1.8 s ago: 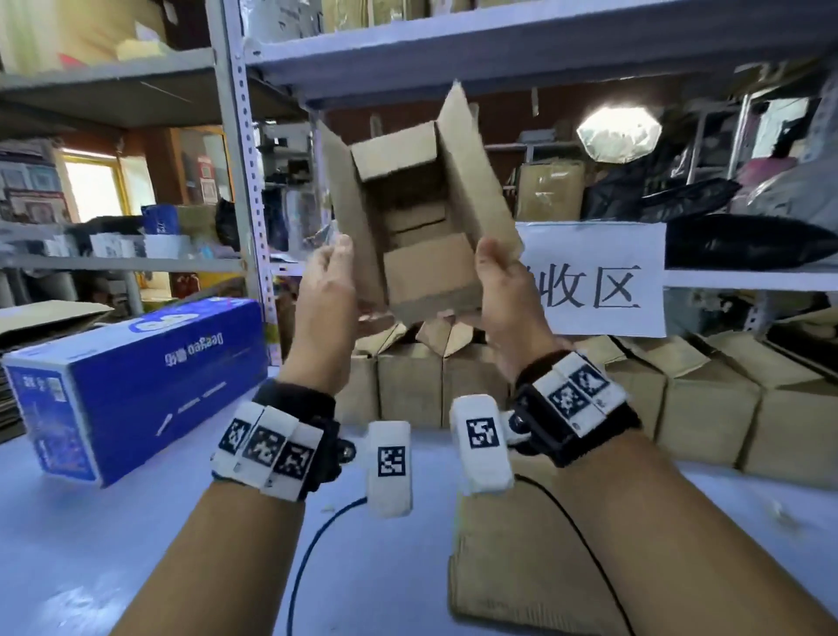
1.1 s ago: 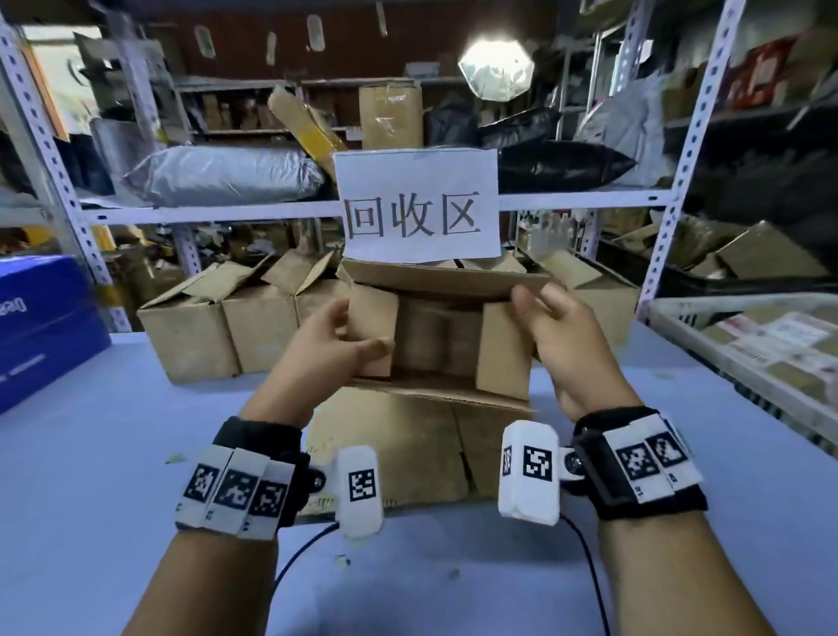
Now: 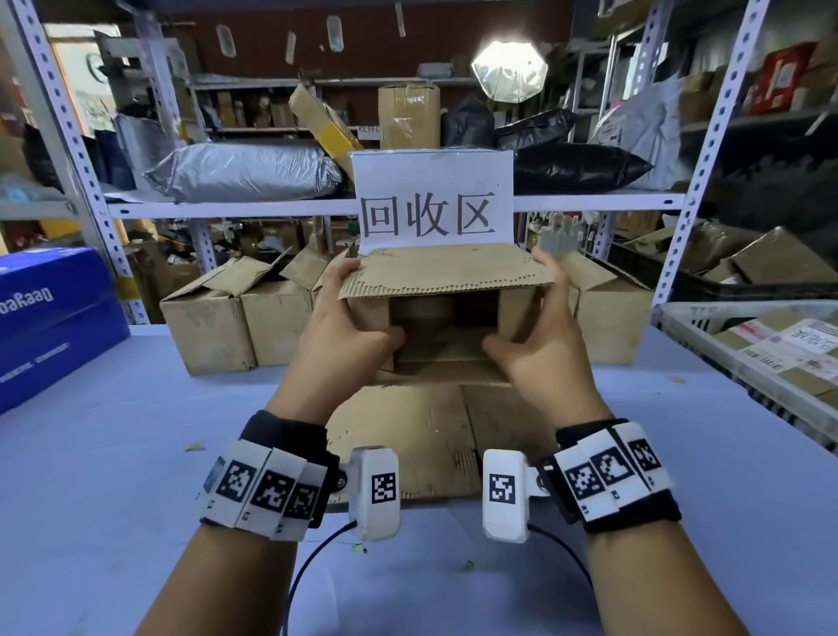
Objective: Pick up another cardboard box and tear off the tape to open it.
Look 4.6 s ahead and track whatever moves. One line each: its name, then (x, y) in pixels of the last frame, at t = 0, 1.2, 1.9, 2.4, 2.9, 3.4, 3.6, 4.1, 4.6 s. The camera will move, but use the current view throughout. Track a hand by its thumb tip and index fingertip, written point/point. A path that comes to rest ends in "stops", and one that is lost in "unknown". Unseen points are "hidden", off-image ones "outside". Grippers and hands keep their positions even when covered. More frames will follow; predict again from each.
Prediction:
small brown cardboard box: (445, 312) (438, 298) (463, 280) (447, 264) (427, 316) (425, 320) (421, 320) (432, 327) (433, 332)
left hand: (392, 333)/(370, 260) (332, 289)/(360, 268) (364, 299)/(378, 272) (378, 285)/(356, 275) (382, 296)/(373, 277) (397, 314)/(382, 288) (399, 312)/(335, 249) (423, 386)/(400, 274) (424, 395)/(407, 286)
right hand: (488, 336)/(534, 246) (572, 262)/(532, 282) (564, 280)/(542, 282) (562, 295)/(552, 298) (522, 299)/(503, 317) (448, 383)/(506, 241) (448, 385)/(487, 257) (454, 320)/(520, 258) (472, 314)/(505, 290)

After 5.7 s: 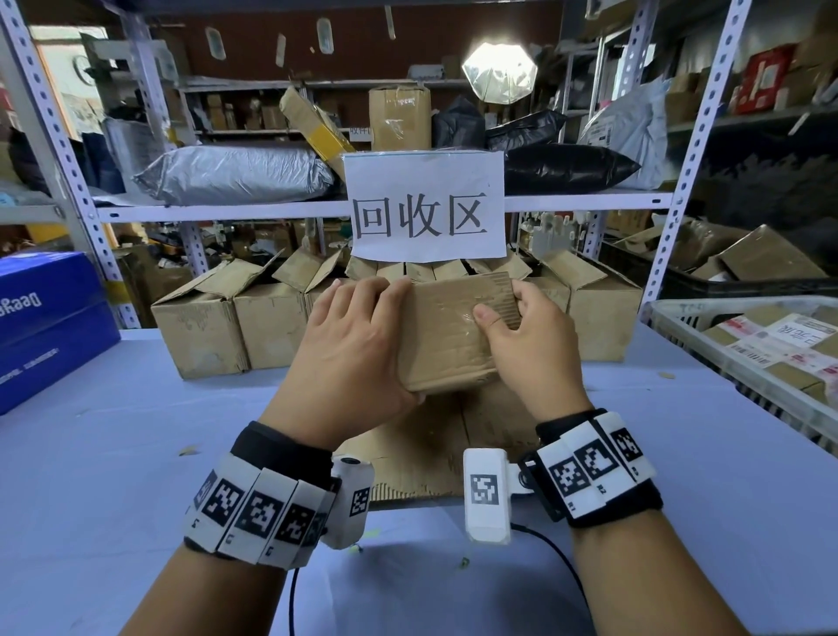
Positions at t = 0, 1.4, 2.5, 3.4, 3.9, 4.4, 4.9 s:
left hand: (418, 401)/(397, 286) (420, 404)/(400, 287) (421, 400)/(394, 286) (421, 410)/(403, 289) (418, 406)/(395, 291) (410, 401)/(386, 285) (412, 391)/(377, 272)
right hand: (478, 302)/(497, 283) (455, 329)/(499, 276) (447, 324)/(506, 263) (481, 304)/(508, 284) (476, 312)/(502, 284) (527, 285)/(502, 275) (490, 300)/(497, 266)

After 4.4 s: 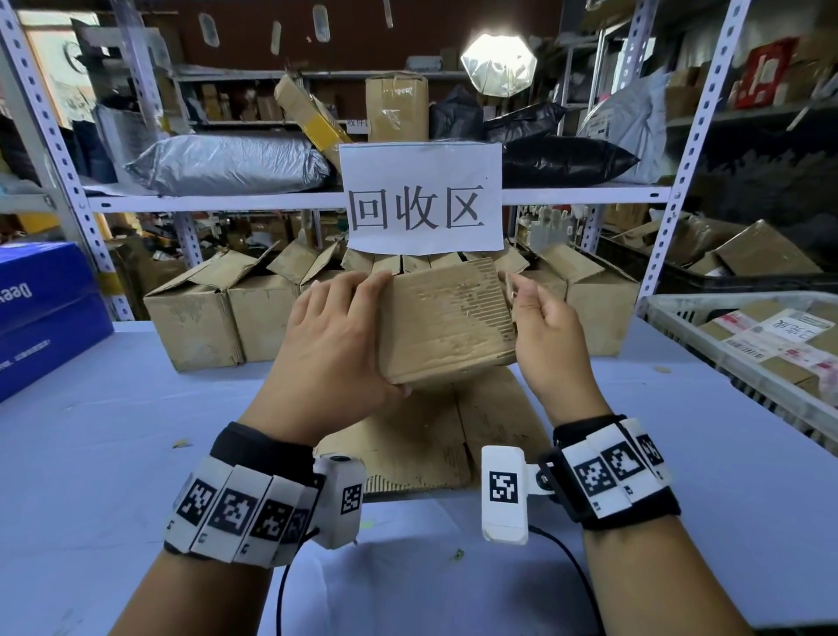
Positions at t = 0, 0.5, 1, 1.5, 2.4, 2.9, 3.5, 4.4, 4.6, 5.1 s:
small brown cardboard box: (423, 324) (423, 312) (433, 302) (457, 319) (444, 317) stops
strip of clear packing tape: hidden hidden (509, 273) (490, 287) (459, 285) (469, 278) (474, 298) (483, 287) stops
left hand: (405, 394)/(382, 276) (407, 383)/(373, 263) (392, 361)/(370, 255) (465, 385)/(427, 230) (455, 387)/(412, 243) (456, 384)/(413, 241) (457, 385)/(410, 242) (451, 384)/(402, 244) (452, 383)/(399, 244) (444, 385)/(394, 245)
right hand: (523, 278)/(499, 268) (486, 292)/(494, 257) (520, 273)/(512, 268) (499, 275)/(494, 272) (463, 290)/(463, 294) (466, 274)/(469, 275) (486, 272)/(473, 303) (505, 276)/(494, 288) (535, 257)/(489, 301) (485, 290)/(484, 296)

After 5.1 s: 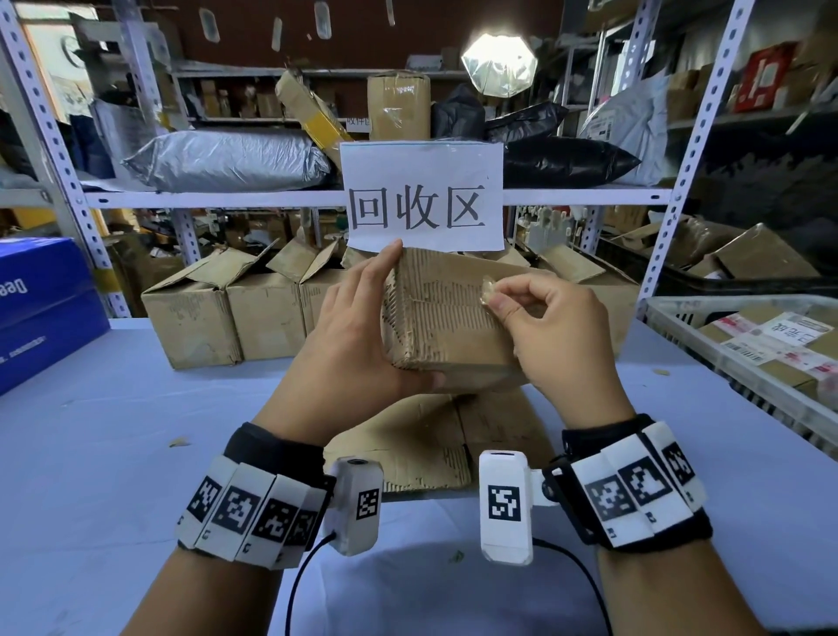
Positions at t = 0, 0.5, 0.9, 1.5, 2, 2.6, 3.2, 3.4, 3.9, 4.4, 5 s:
small brown cardboard box: (448, 319) (449, 319) (446, 321) (453, 322) (457, 323) (464, 327) (460, 323) (455, 321) (456, 323) (464, 328) (464, 330)
strip of clear packing tape: (487, 290) (490, 293) (488, 295) (499, 298) (509, 301) (514, 306) (517, 310) (507, 309) (519, 305) (540, 305) (551, 309)
left hand: (446, 385)/(396, 244) (442, 384)/(396, 244) (436, 385)/(392, 247) (443, 391)/(401, 252) (445, 395)/(402, 254) (447, 399)/(414, 259) (435, 386)/(391, 250) (425, 385)/(378, 253) (428, 388)/(379, 257) (431, 395)/(393, 261) (422, 400)/(392, 262)
right hand: (488, 291)/(487, 296) (496, 291)/(498, 291) (466, 300)/(490, 302) (504, 287)/(519, 319) (514, 291)/(538, 299) (496, 288)/(526, 325) (520, 299)/(532, 307) (512, 294)/(515, 310) (520, 295)/(524, 319) (540, 298)/(551, 300) (528, 299)/(547, 319)

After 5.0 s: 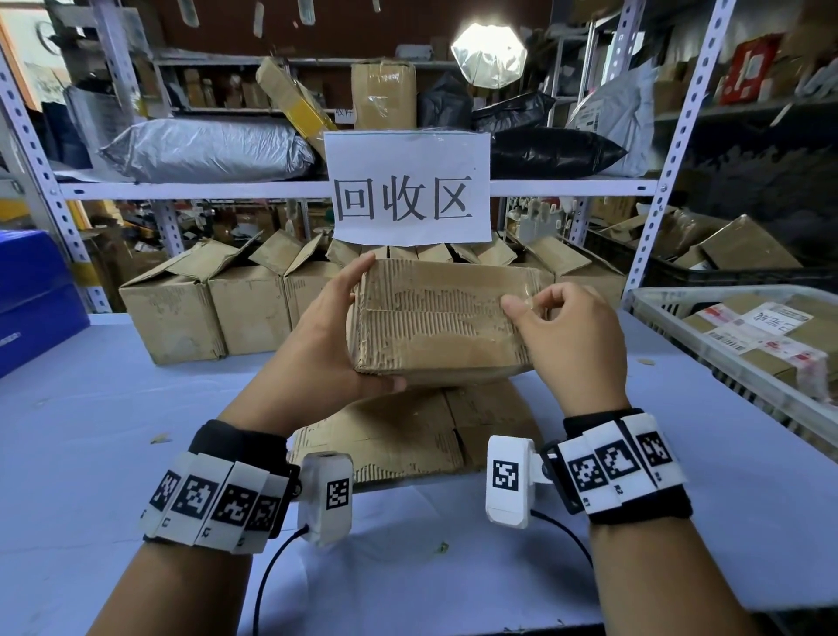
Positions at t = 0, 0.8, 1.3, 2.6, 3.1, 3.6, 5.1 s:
small brown cardboard box: (448, 321) (436, 314) (423, 319) (385, 327) (387, 326) (382, 320) (374, 315)
strip of clear packing tape: (536, 299) (542, 306) (525, 285) (493, 321) (490, 320) (482, 300) (535, 326)
left hand: (405, 392)/(374, 253) (394, 375)/(347, 245) (387, 356)/(353, 230) (455, 396)/(451, 262) (455, 396)/(451, 264) (453, 384)/(439, 253) (437, 383)/(424, 247)
right hand: (513, 290)/(532, 309) (556, 298)/(537, 286) (532, 281)/(520, 278) (505, 289)/(488, 329) (490, 298)/(473, 325) (491, 303)/(476, 286) (544, 323)/(536, 322)

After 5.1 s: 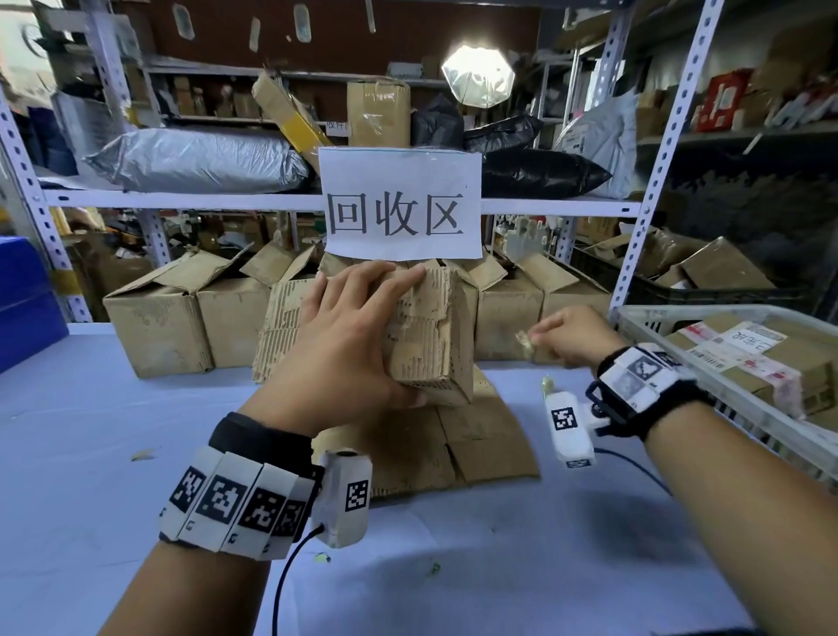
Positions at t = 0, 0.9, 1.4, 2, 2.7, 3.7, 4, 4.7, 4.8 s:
small brown cardboard box: (369, 332) (371, 329) (356, 313) (385, 272) (427, 297) (378, 317) (374, 297) (467, 306) (461, 306)
left hand: (432, 401)/(419, 265) (433, 400)/(422, 268) (403, 361)/(371, 248) (320, 267)/(269, 183) (359, 346)/(326, 237) (272, 266)/(285, 257) (334, 306)/(273, 259) (386, 361)/(392, 266) (383, 349)/(382, 260)
right hand: (534, 339)/(526, 338) (492, 279)/(491, 286) (407, 383)/(422, 234) (448, 343)/(505, 192) (476, 352)/(525, 247) (450, 368)/(469, 265) (448, 363)/(468, 270) (515, 329)/(536, 301) (533, 335)/(526, 312)

